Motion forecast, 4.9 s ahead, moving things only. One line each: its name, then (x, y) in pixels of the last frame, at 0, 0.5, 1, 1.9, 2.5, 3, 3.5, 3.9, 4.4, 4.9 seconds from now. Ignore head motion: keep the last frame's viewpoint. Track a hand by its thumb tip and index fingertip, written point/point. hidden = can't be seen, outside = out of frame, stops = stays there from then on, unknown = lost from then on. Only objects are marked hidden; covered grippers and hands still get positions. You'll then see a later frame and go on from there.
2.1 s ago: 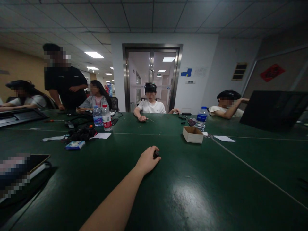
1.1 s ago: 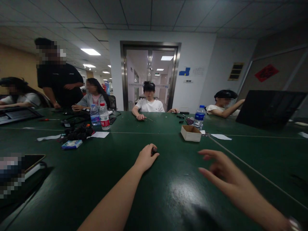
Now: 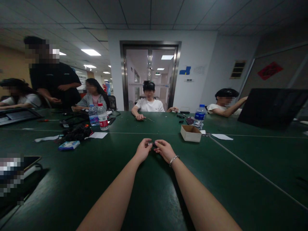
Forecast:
left hand: (151, 145)/(152, 141) (151, 145)/(150, 143) (150, 143)/(150, 143) (150, 144)/(150, 144) (151, 144)/(150, 143) (151, 145)/(150, 141) (151, 142)/(149, 144) (150, 143)/(150, 143) (149, 140)/(147, 149) (150, 142)/(148, 146)

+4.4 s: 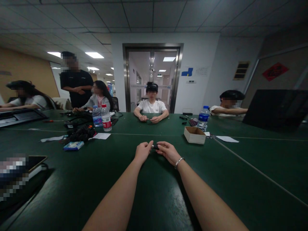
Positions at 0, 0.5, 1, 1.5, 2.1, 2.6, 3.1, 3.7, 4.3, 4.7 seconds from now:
left hand: (153, 141)/(151, 150) (154, 144)/(152, 148) (155, 146)/(154, 146) (151, 140)/(150, 148) (153, 143)/(152, 145) (154, 145)/(154, 142) (155, 145)/(155, 142) (155, 145)/(153, 144) (156, 147)/(154, 143) (155, 144)/(152, 141)

